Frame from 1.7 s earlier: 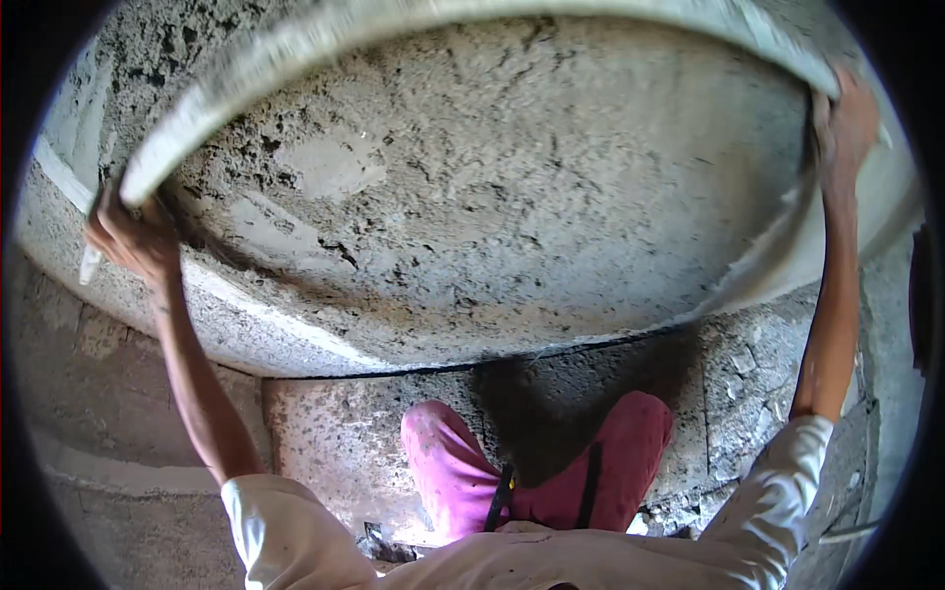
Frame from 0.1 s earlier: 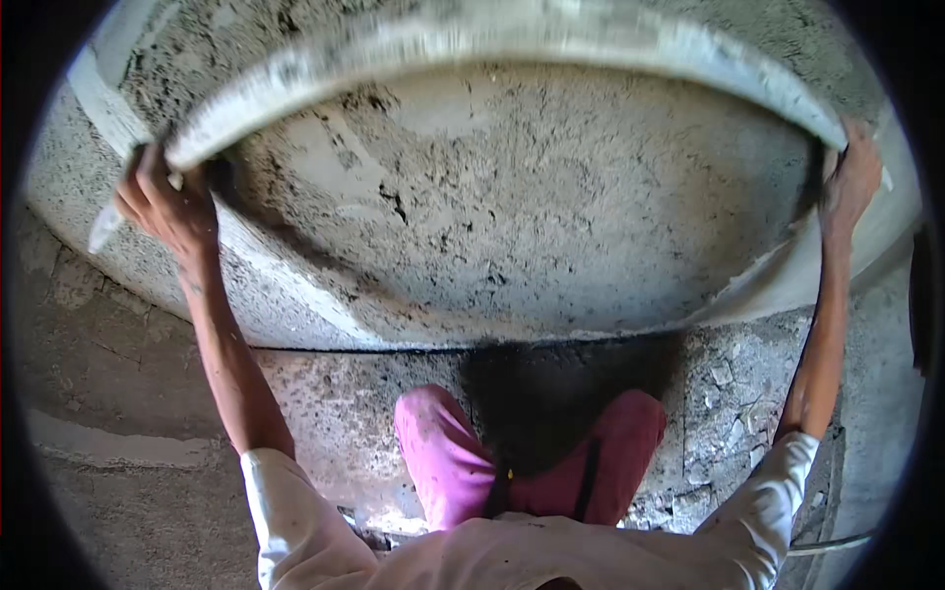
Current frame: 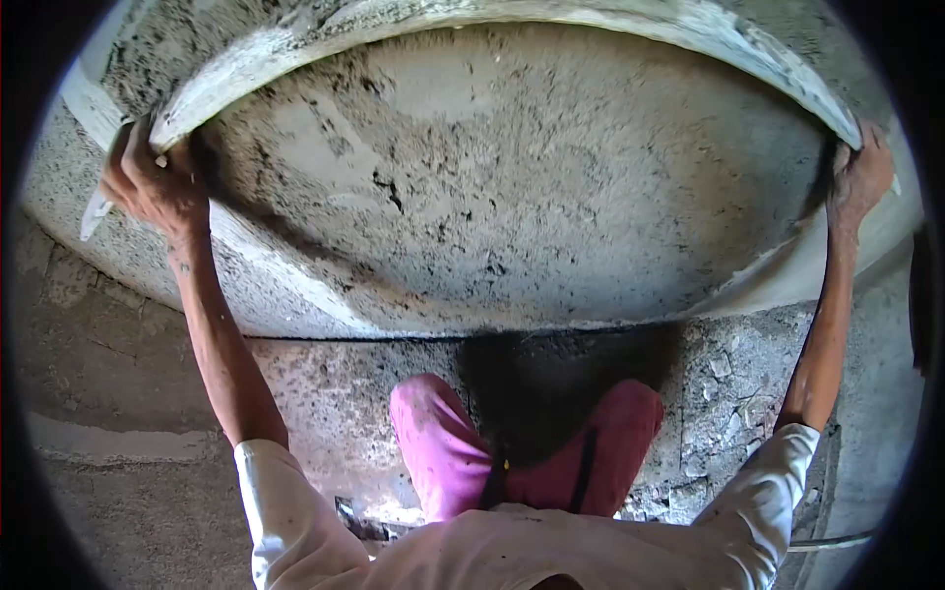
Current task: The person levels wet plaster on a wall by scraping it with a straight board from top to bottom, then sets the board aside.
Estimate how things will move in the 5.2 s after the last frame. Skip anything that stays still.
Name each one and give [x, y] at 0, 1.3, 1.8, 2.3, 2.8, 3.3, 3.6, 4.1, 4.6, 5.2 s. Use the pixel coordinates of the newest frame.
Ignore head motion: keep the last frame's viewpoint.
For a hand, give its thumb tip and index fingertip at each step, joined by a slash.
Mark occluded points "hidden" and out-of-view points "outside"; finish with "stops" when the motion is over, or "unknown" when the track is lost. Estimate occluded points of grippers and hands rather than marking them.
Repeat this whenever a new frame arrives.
long straight screed board: [495, 10] outside [486, 302] [458, 99] [496, 296] [526, 258] [543, 295] [557, 297] [529, 298] [543, 302]
left hand: [188, 133]/[153, 125] [134, 90]/[103, 98] [363, 306]/[358, 290] [235, 175]/[203, 164] [335, 300]/[336, 292] [334, 278]/[313, 266] [350, 317]/[341, 299] [353, 310]/[339, 292] [271, 317]/[266, 333] [310, 303]/[309, 309]

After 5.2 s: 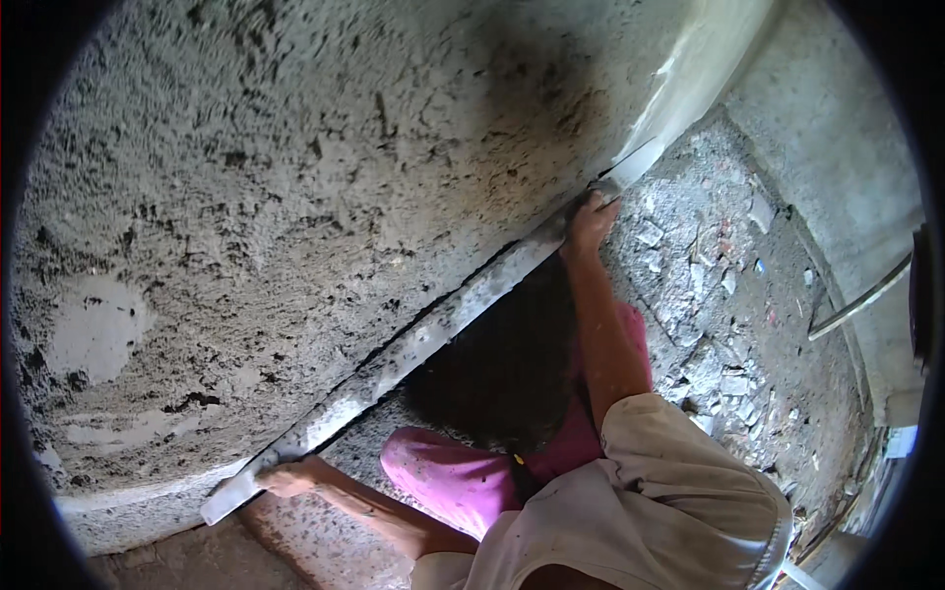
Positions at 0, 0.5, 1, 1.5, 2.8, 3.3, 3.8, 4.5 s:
long straight screed board: [436, 327] [461, 309] [422, 355] [408, 371] [439, 358] [391, 312] [427, 348] [413, 342]
left hand: [257, 469]/[262, 470] [273, 455]/[266, 473] [276, 451]/[276, 469] [286, 473]/[296, 460] [333, 448]/[341, 438] [252, 471]/[259, 457] [299, 454]/[308, 445] [283, 459]/[291, 449]
right hand: [595, 192]/[612, 191] [596, 196]/[614, 198] [613, 198]/[598, 192] [597, 195]/[590, 193] [567, 244]/[578, 233] [612, 111]/[626, 101] [613, 170]/[600, 178] [599, 182]/[608, 172]

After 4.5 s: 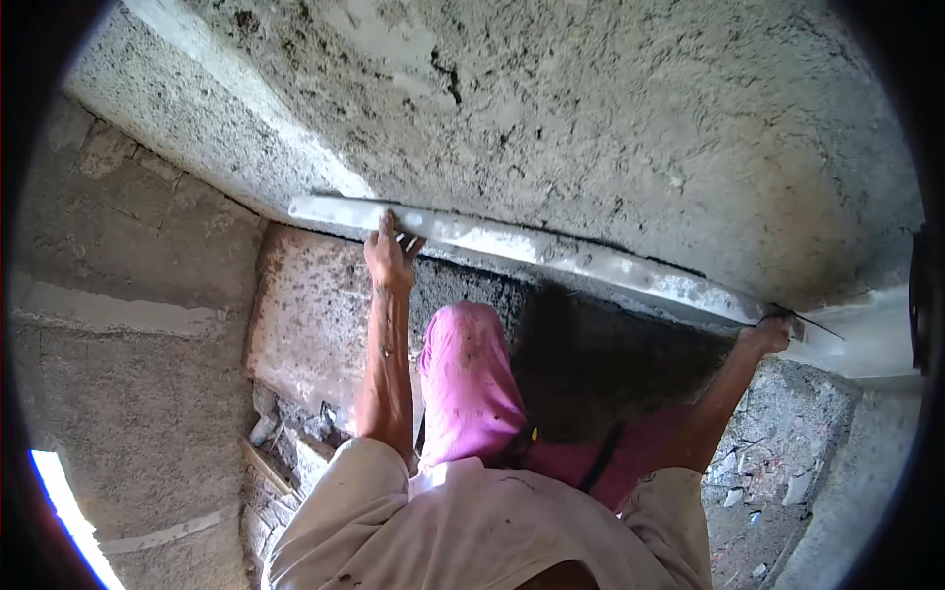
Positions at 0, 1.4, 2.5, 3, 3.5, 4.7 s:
long straight screed board: [569, 257] [578, 254] [539, 216] [530, 247] [540, 275] [568, 275]
left hand: [383, 211]/[395, 214] [383, 213]/[395, 215] [350, 191]/[363, 194] [353, 214]/[364, 213] [391, 232]/[400, 238] [401, 225]/[411, 230]
right hand: [764, 325]/[774, 328] [800, 315]/[799, 310] [776, 303]/[790, 301] [752, 316]/[770, 312] [714, 331]/[733, 326] [727, 326]/[742, 329]

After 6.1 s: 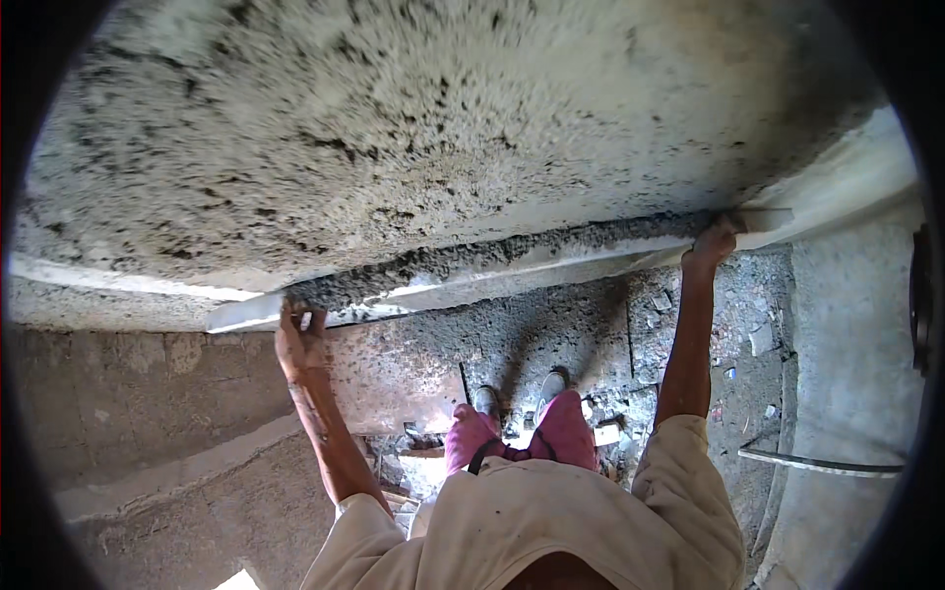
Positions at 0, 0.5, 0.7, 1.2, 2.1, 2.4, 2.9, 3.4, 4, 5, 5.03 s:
long straight screed board: [509, 263] [463, 4] [389, 24] [505, 254] [346, 97] [488, 272] [470, 242] [434, 206] [455, 265] [530, 229] [517, 226]
left hand: [284, 303]/[290, 300] [68, 238]/[79, 216] [90, 261]/[104, 249] [296, 284]/[311, 283] [96, 272]/[116, 244] [302, 334]/[317, 325] [239, 306]/[254, 295] [185, 304]/[201, 286] [238, 319]/[249, 313] [296, 270]/[311, 254] [276, 277]/[291, 263]
right hand: [720, 216]/[716, 216] [824, 108]/[833, 115] [861, 89]/[846, 77] [720, 209]/[720, 211] [848, 120]/[832, 103] [708, 206]/[710, 209] [777, 180]/[770, 173] [793, 171]/[779, 161] [702, 217]/[702, 212] [815, 190]/[799, 179] [808, 189]/[793, 178]

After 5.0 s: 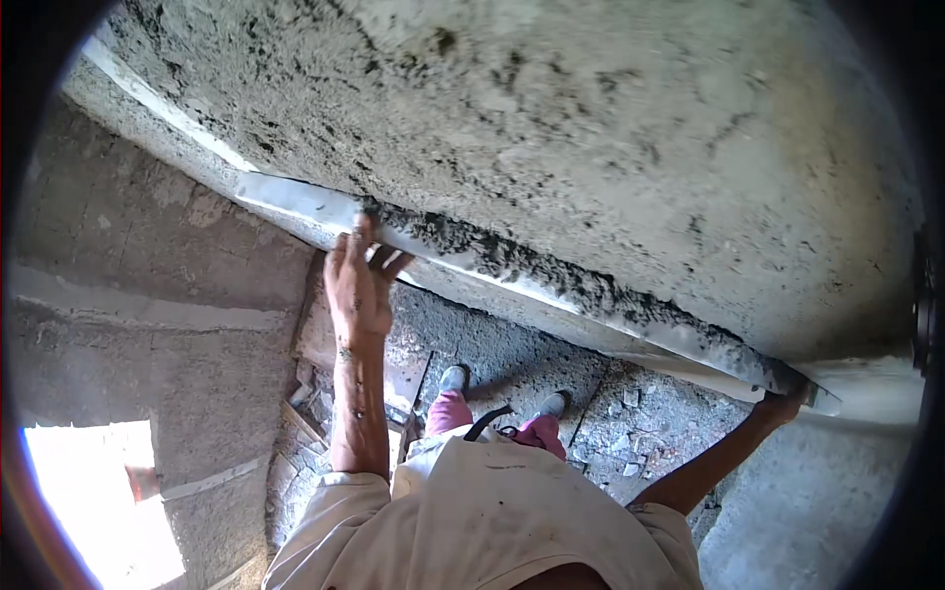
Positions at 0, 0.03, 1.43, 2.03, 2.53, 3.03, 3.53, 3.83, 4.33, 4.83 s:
long straight screed board: [554, 292] [545, 285] [404, 333] [473, 315] [479, 352] [216, 307] [191, 269] [212, 263] [255, 306] hidden
left hand: [356, 223]/[373, 215] [336, 218]/[352, 211] [99, 281]/[132, 226] [495, 317]/[475, 312] [486, 366]/[475, 343] [351, 467]/[348, 467] [387, 502]/[394, 508] [386, 453]/[410, 460] [352, 460]/[381, 473] [471, 367]/[491, 355]
right hand: [806, 381]/[798, 364] [800, 377]/[793, 361] [592, 373]/[583, 379] [601, 400]/[605, 391] [469, 383]/[473, 336] [213, 318]/[221, 302] [169, 256]/[178, 240] [182, 247]/[184, 235] [276, 339]/[279, 336] [248, 426]/[245, 428]

